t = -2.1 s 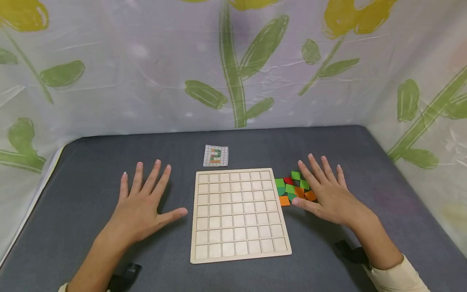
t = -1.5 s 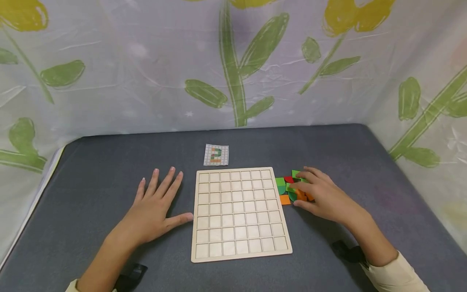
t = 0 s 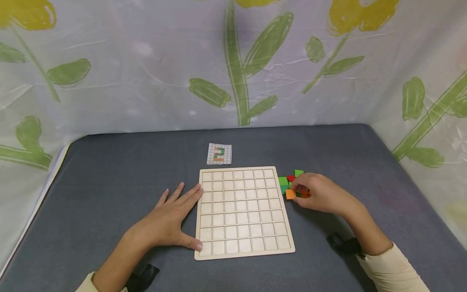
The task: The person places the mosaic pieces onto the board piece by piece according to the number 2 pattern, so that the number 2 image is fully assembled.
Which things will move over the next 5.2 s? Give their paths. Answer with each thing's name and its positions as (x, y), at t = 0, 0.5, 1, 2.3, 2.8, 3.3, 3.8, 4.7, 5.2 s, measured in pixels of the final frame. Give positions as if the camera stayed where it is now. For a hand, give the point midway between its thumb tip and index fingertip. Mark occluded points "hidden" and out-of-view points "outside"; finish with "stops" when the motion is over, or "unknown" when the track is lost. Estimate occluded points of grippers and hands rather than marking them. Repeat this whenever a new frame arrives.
orange square tile: (290, 194) (271, 189) (255, 187) (239, 184) stops
right hand: (289, 197) (270, 192) (254, 190) (241, 191) (285, 175) (295, 174) (295, 173) (293, 171) (288, 171)

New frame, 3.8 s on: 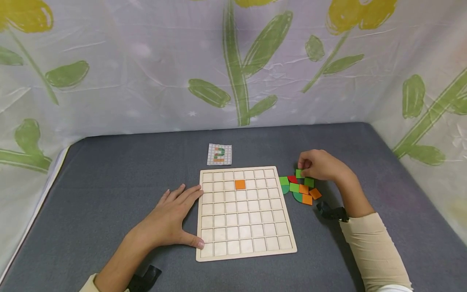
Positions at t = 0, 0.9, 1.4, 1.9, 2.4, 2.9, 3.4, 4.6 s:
orange square tile: (240, 185) (240, 185) (240, 185) (240, 185) (240, 185) (239, 185) (238, 183) (229, 185)
right hand: (296, 173) (294, 171) (289, 170) (248, 184) (239, 186) (238, 185) (235, 181) (260, 173)

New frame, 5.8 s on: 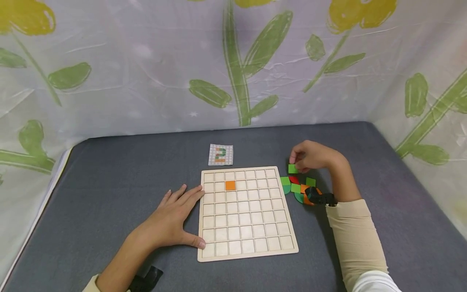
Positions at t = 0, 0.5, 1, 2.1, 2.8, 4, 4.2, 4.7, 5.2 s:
light green square tile: (293, 169) (280, 171) (263, 178) (242, 185) stops
dark green quarter-circle tile: (287, 189) (287, 189) (287, 189) (287, 189) (287, 189) (283, 188) (282, 187) (277, 189) (273, 190)
right hand: (291, 167) (277, 168) (260, 175) (240, 182) (253, 179) (279, 186) (276, 186) (271, 184) (268, 184)

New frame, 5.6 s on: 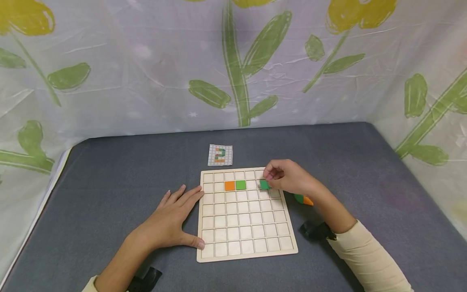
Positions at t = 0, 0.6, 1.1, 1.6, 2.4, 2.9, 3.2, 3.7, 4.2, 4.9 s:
dark green quarter-circle tile: (264, 185) (254, 184) stops
light green square tile: (310, 182) (310, 182) (310, 182) (310, 182) (303, 180) (296, 180) (287, 183) (277, 189) (267, 191) (258, 193)
right hand: (262, 182) (254, 183) (253, 186) (300, 181) (302, 180) (294, 178) (285, 182) (273, 187) (265, 190) (257, 192)

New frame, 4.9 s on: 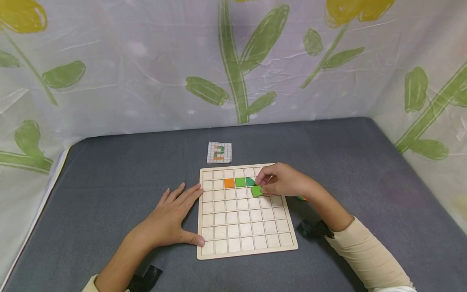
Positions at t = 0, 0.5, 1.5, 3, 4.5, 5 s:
dark green quarter-circle tile: (298, 194) (298, 194) (298, 194) (298, 194) (284, 184) (277, 191)
right hand: (256, 189) (256, 189) (248, 193) (295, 186) (280, 184) (274, 190)

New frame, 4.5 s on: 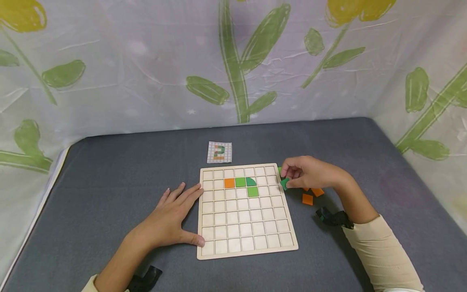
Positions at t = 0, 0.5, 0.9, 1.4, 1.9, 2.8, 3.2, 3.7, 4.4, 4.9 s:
dark green quarter-circle tile: (285, 184) (277, 191) (270, 196) (258, 202) (253, 203) stops
light green square tile: hidden hidden hidden hidden hidden (290, 183) (288, 185) (287, 184) (283, 187) (268, 197)
right hand: (281, 184) (274, 190) (268, 195) (258, 200) (257, 202) (286, 184) (284, 184) (284, 183) (279, 185) (265, 195)

